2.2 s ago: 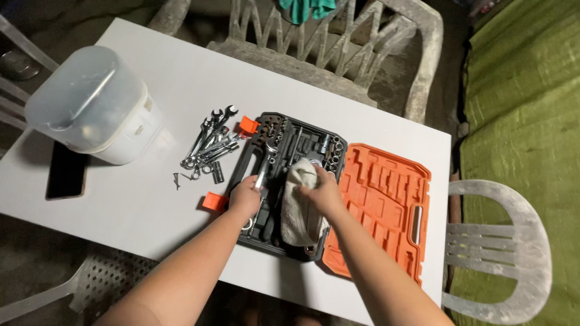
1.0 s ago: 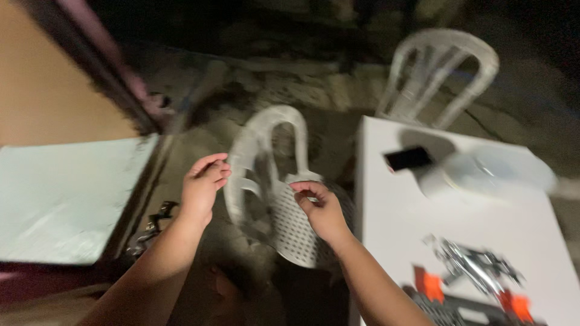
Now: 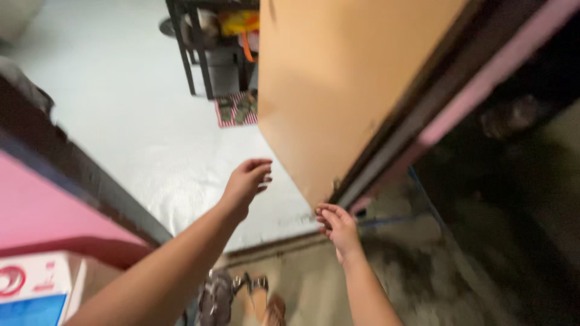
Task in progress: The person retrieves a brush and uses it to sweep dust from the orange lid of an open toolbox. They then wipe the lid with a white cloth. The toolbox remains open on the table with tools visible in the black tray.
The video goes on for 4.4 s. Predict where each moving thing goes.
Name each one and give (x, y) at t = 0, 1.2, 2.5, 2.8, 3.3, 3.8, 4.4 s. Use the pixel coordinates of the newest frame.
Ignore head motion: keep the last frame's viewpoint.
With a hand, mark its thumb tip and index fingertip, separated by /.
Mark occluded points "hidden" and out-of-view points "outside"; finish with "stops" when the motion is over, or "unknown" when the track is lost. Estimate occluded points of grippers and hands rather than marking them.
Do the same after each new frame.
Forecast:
dark wooden dining chair: (201, 45) (201, 45) (44, 68) (48, 54) (62, 72) (50, 75) (81, 72)
left hand: (268, 168)/(271, 164) (117, 195)/(117, 195) outside/(3, 94) (12, 47)/(28, 54) (51, 64)/(56, 65) (18, 59)/(15, 50) (152, 87)/(161, 85)
right hand: (328, 212)/(323, 207) (155, 160)/(146, 164) (49, 64)/(51, 47) (59, 62)/(73, 57) (29, 84)/(49, 83) (172, 120)/(185, 117) (225, 131)/(242, 129)

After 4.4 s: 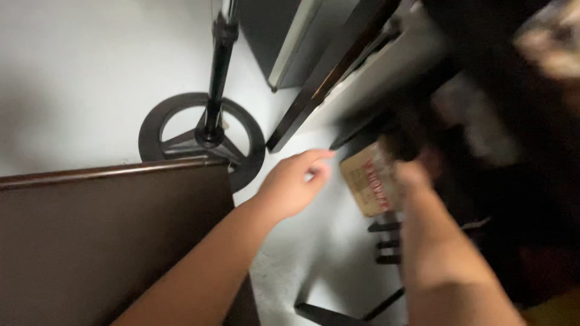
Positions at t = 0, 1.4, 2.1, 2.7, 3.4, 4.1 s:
black dusting brush: hidden (149, 144) (137, 104) (224, 99) (389, 155) outside
dark wooden dining chair: (104, 245) (104, 245) (7, 155) (163, 129) (192, 182) hidden
left hand: (323, 173)/(328, 153) outside outside (166, 129)/(118, 116) (356, 133)/(356, 119) outside
right hand: (388, 157)/(420, 143) (157, 159)/(160, 141) (135, 124)/(138, 115) (212, 121)/(206, 107) (395, 167)/(380, 154) outside

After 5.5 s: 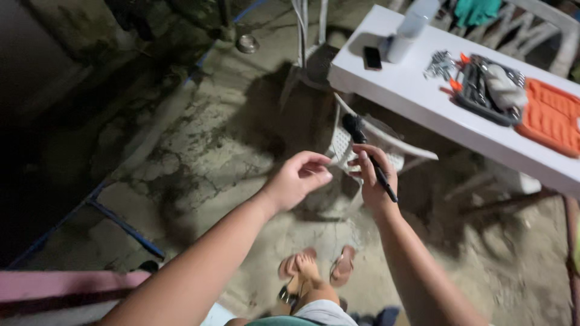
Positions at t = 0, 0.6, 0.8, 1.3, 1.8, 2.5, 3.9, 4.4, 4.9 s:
black dusting brush: (369, 156) (359, 104) (366, 105) (410, 134) (470, 118) (536, 145) (532, 128) (516, 117) (521, 108)
left hand: (325, 178)/(325, 165) (330, 118)/(326, 108) (354, 109)/(346, 90) (437, 71)/(430, 37) (561, 44)/(558, 22) outside (500, 123)/(495, 118) (495, 120)/(498, 111) (499, 126)/(501, 112)
right hand: (361, 155)/(353, 150) (353, 103)/(346, 103) (361, 106)/(355, 105) (406, 100)/(397, 100) (480, 128)/(470, 127) (538, 140)/(533, 141) (526, 121)/(524, 128) (521, 114)/(520, 122) (521, 106)/(516, 109)

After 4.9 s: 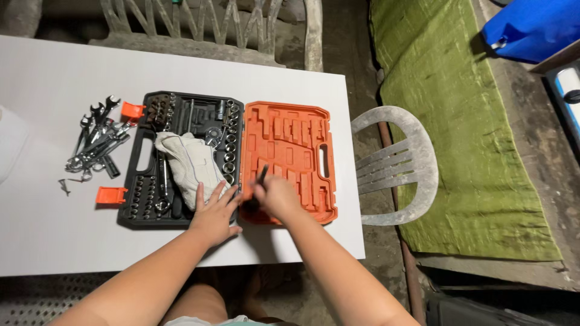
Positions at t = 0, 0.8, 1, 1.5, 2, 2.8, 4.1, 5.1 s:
black dusting brush: (257, 187) (317, 190) (317, 203) (346, 181) (332, 192) (260, 168) (274, 181) (288, 152)
left hand: (238, 233)/(238, 195) (246, 223)/(242, 192) (250, 223)/(248, 194) (252, 238)/(254, 212) (251, 235)/(253, 210) (239, 228)/(240, 191) (241, 219)/(242, 177) (240, 222)/(240, 178)
right hand: (252, 189)/(253, 188) (314, 193)/(316, 191) (316, 197)/(316, 198) (339, 180)/(341, 190) (330, 191)/(334, 194) (260, 152)/(261, 167) (272, 165)/(270, 181) (285, 148)/(281, 158)

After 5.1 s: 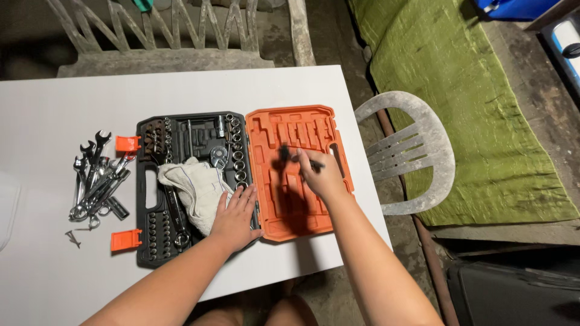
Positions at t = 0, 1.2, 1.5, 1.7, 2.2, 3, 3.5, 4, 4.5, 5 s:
black dusting brush: (300, 158) (318, 161) (335, 131) (317, 194) (322, 163) (322, 175) (336, 165) (332, 164) (331, 155) (310, 159)
left hand: (261, 235)/(253, 190) (284, 250)/(270, 192) (289, 242)/(271, 192) (291, 241)/(278, 194) (296, 243)/(287, 195) stops
right hand: (297, 155)/(293, 165) (311, 156)/(312, 172) (329, 130)/(323, 139) (313, 170)/(316, 186) (314, 164)/(320, 174) (316, 186)/(320, 190) (333, 160)/(332, 172) (331, 161)/(329, 172) (330, 153)/(331, 165) (309, 153)/(309, 161)

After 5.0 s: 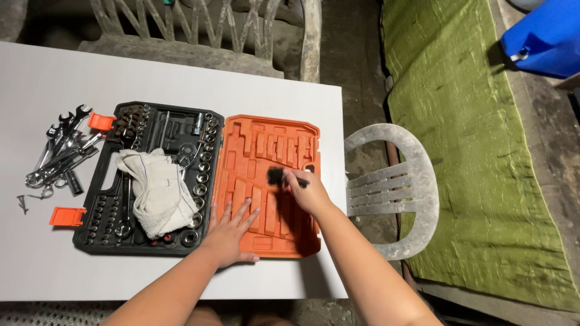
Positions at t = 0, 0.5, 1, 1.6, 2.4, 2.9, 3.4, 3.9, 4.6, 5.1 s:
black dusting brush: (287, 178) (268, 150) (244, 155) (236, 129) (217, 131) (228, 126) (230, 120) (229, 115) (216, 129) (227, 132)
left hand: (257, 264)/(257, 208) (256, 258)/(255, 207) (223, 226)/(226, 188) (210, 227)/(219, 184) (208, 229)/(215, 191) (209, 227)/(220, 183) (209, 227)/(219, 184) (216, 197)/(215, 156) (212, 198)/(212, 169) (209, 202)/(217, 167)
right hand: (287, 173)/(287, 181) (260, 158)/(268, 165) (237, 152)/(237, 162) (238, 119)/(237, 135) (211, 128)/(213, 135) (228, 112)/(228, 127) (222, 110)/(221, 122) (224, 120)/(229, 131) (210, 140)/(210, 127) (225, 138)/(224, 123)

